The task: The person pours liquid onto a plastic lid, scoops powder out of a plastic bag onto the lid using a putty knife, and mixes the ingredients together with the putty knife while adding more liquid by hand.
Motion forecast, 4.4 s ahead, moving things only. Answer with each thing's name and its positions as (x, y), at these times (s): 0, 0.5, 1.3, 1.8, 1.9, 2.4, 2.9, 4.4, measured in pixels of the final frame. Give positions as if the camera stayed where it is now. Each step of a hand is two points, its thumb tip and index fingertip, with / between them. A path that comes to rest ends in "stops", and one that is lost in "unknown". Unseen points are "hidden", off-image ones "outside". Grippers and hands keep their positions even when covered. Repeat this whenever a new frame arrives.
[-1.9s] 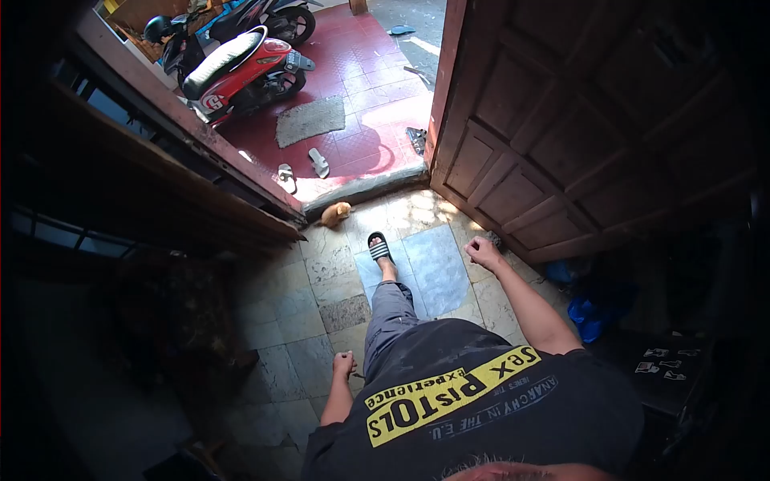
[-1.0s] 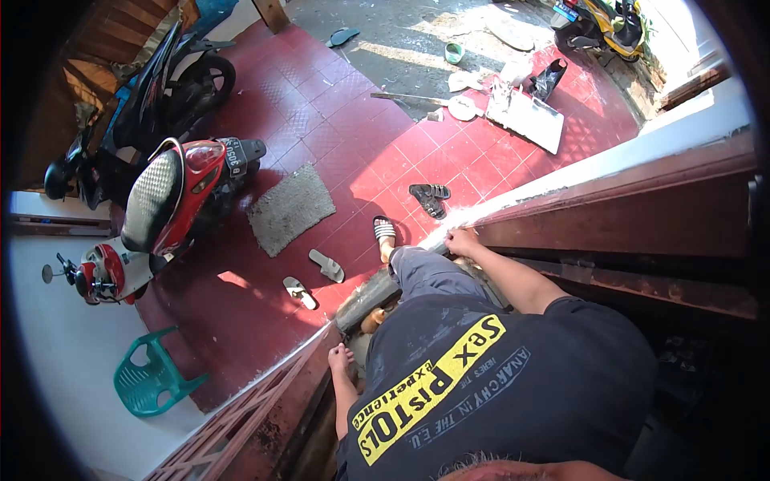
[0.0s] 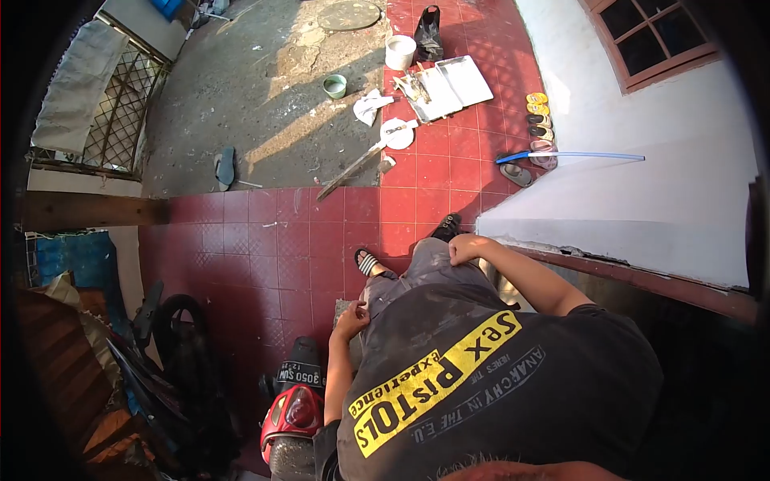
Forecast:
long wooden stick: (353, 170) (353, 170) (353, 170) (353, 170) (353, 170) (353, 170) (380, 162) (436, 107)
left hand: (365, 316)/(361, 303) (293, 258)/(298, 249) (231, 86)/(248, 88) (226, 76)/(234, 84) (231, 67)/(234, 73) (302, 56)/(300, 63) (359, 58)/(359, 61) (347, 71)/(350, 72)
right hand: (454, 267)/(455, 263) (376, 204)/(381, 209) (311, 113)/(309, 122) (309, 91)/(309, 100) (323, 99)/(324, 107) (358, 147)/(364, 155) (343, 164)/(349, 171) (432, 113)/(438, 114)

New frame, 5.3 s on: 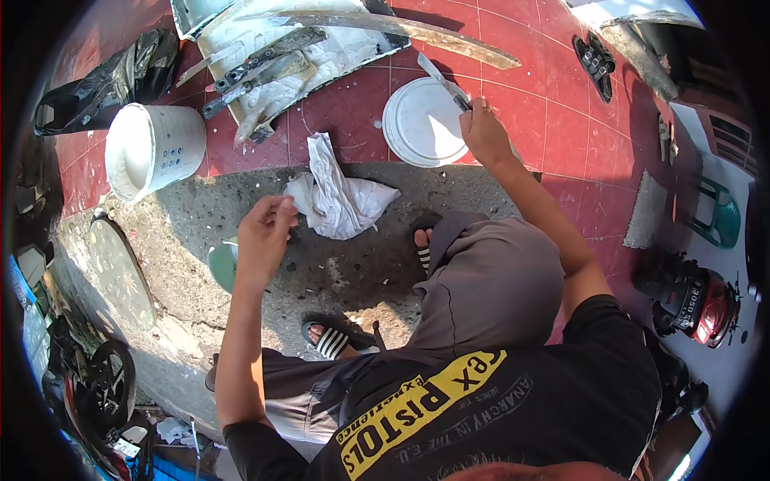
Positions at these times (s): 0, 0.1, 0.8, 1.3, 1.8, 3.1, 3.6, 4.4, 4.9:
white plastic lid: (427, 121) (427, 121) (440, 151) (429, 162) (420, 152) (240, 94) (72, 232) (123, 174) (95, 186)
black-handled putty knife: (450, 87) (460, 87) (485, 117) (508, 112) (507, 108) outside outside (101, 73) (99, 54)
left hand: (288, 201)/(291, 200) (352, 173)/(353, 174) (415, 177)/(409, 171) (386, 203)/(398, 190) (368, 173)/(363, 163) (177, 153)/(182, 142) (65, 283)/(66, 268) (118, 194)/(121, 190) (68, 107)/(89, 115)
right hand: (466, 112)/(473, 110) (472, 110)/(483, 113) (478, 147)/(486, 158) (479, 146)/(487, 146) (472, 141)/(485, 142) (435, 19)/(451, 28) (309, 20)/(331, 26) (87, 120)/(109, 103) (95, 94)/(106, 75)

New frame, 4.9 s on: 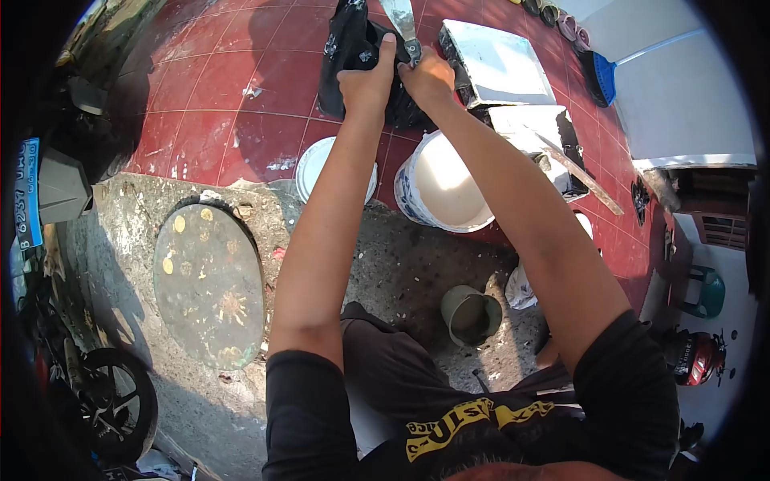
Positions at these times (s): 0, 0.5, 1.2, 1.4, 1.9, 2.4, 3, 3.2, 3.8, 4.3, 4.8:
white plastic lid: (322, 168) (322, 168) (332, 179) (334, 184) (336, 187) (354, 216) (399, 275) (423, 275) (442, 280) stops
black-handled putty knife: (405, 26) (486, 83) (568, 220) (564, 215) (537, 213) (515, 274) (517, 270) (533, 258) (519, 251) (511, 250) (511, 250)
green plastic water scoop: (472, 316) (472, 316) (472, 316) (472, 316) (472, 316) (472, 317) (488, 305) (502, 294) (497, 291) stops
black plastic bag of powder: (361, 58) (387, 93) (423, 179) stops
left hand: (393, 45)/(355, 76) (347, 117)/(343, 125) (305, 206)/(307, 206) (304, 209)/(308, 209) (307, 213)/(307, 211) (325, 244)/(324, 239) (367, 296)/(368, 290) (390, 294)/(390, 288) (414, 295)/(412, 286) stops
right hand: (393, 66)/(415, 62) (465, 103)/(483, 120) (586, 238)/(576, 233) (579, 234)/(572, 229) (544, 235)/(545, 223) (497, 308)/(513, 297) (513, 306)/(515, 292) (525, 299)/(524, 291) (520, 291)/(522, 283) stops

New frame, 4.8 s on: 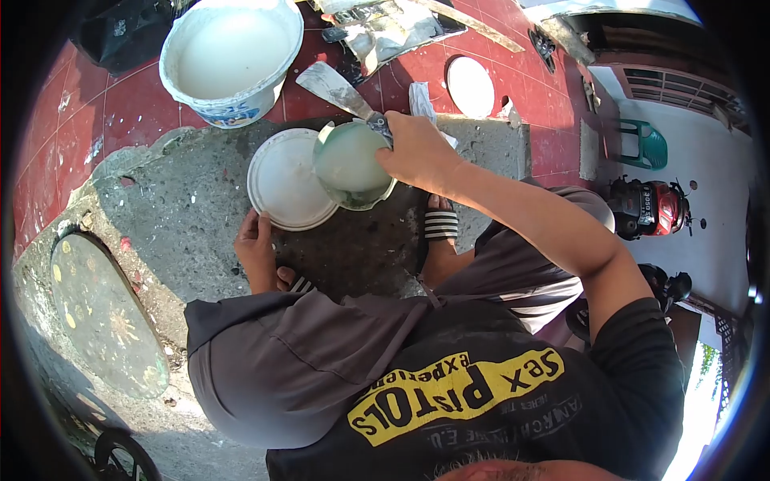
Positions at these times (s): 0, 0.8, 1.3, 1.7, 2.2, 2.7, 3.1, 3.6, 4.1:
white plastic lid: (294, 179) (288, 180) (288, 181) (289, 181) (287, 180) (278, 181) (243, 191) (215, 197) (230, 196)
black-handled putty knife: (350, 101) (362, 98) (354, 97) (358, 95) (359, 91) (378, 85) (387, 95) (376, 108) (375, 102)
left hand: (262, 213)/(261, 205) (258, 215)/(257, 206) (260, 213)/(257, 204) (259, 214)/(256, 204) (257, 213)/(254, 202) (249, 216)/(247, 208) (218, 231)/(219, 222) (195, 242)/(194, 233) (205, 235)/(206, 227)
right hand: (384, 149)/(398, 137) (390, 145)/(395, 124) (386, 146)/(393, 130) (386, 142)/(398, 131) (391, 139)/(397, 116) (391, 140)/(397, 130) (388, 147)/(380, 128) (380, 155)/(374, 135) (374, 138)/(385, 133)

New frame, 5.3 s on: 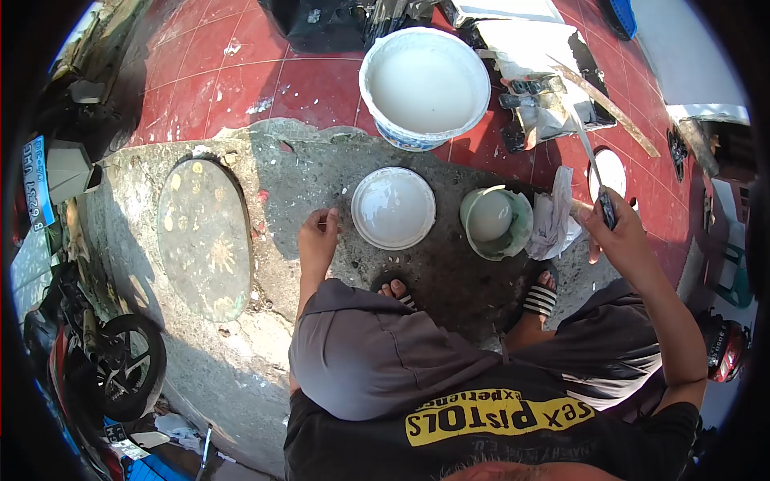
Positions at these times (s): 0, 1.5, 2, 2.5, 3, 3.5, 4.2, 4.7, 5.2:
black-handled putty knife: (593, 168) (353, 26) outside (389, 6) (405, 1) outside outside (389, 1) (331, 25)
black plastic bag of powder: (343, 24) (300, 16) (329, 30) (337, 42) (342, 40) (335, 38) (304, 28) (292, 45) (290, 40)
left hand: (336, 212)/(334, 214) (242, 34)/(257, 84) (295, 76)/(290, 63) (338, 49)/(337, 37) (356, 42)/(349, 25) (339, 44)/(331, 34) (262, 21)/(259, 14) (244, 43)/(243, 50) (256, 26)/(263, 37)
right hand: (582, 209)/(586, 205) (407, 37)/(392, 22) (422, 13)/(412, 6) (432, 15)/(424, 6) (440, 11)/(431, 0) (435, 11)/outside outside (418, 15)/(424, 5) (389, 40)/(380, 21)

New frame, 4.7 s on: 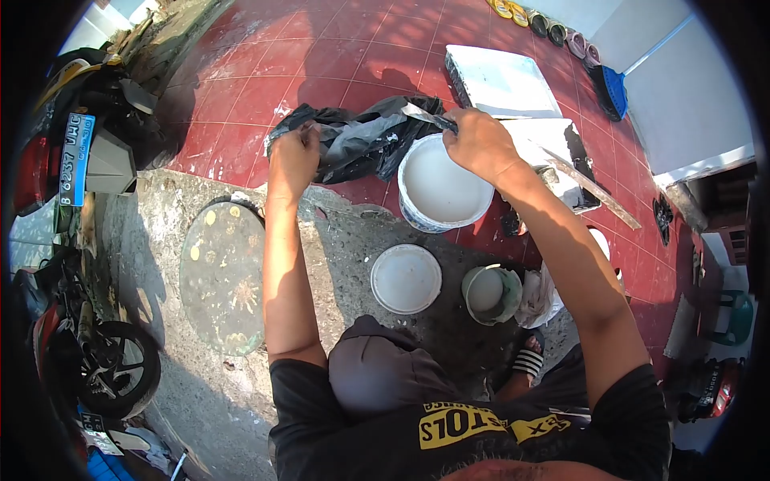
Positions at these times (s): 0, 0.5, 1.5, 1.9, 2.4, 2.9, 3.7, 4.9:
black-handled putty knife: (431, 118) (391, 134) (363, 168) (523, 112) (665, 285) hidden hidden (361, 357)
black plastic bag of powder: (357, 139) (360, 138) (343, 148) (355, 99) (511, 59) (628, 262) (574, 446) (338, 339)
left hand: (320, 127)/(315, 129) (335, 118)/(335, 125) (272, 136)/(270, 142) (291, 15)/(291, 17) unknown
right hand: (450, 133)/(454, 123) (430, 154)/(425, 137) (399, 194)/(399, 177) (544, 146)/(536, 127) (675, 267)/(669, 269) (676, 337)/(673, 334) (664, 370)/(661, 368) (383, 389)/(392, 372)

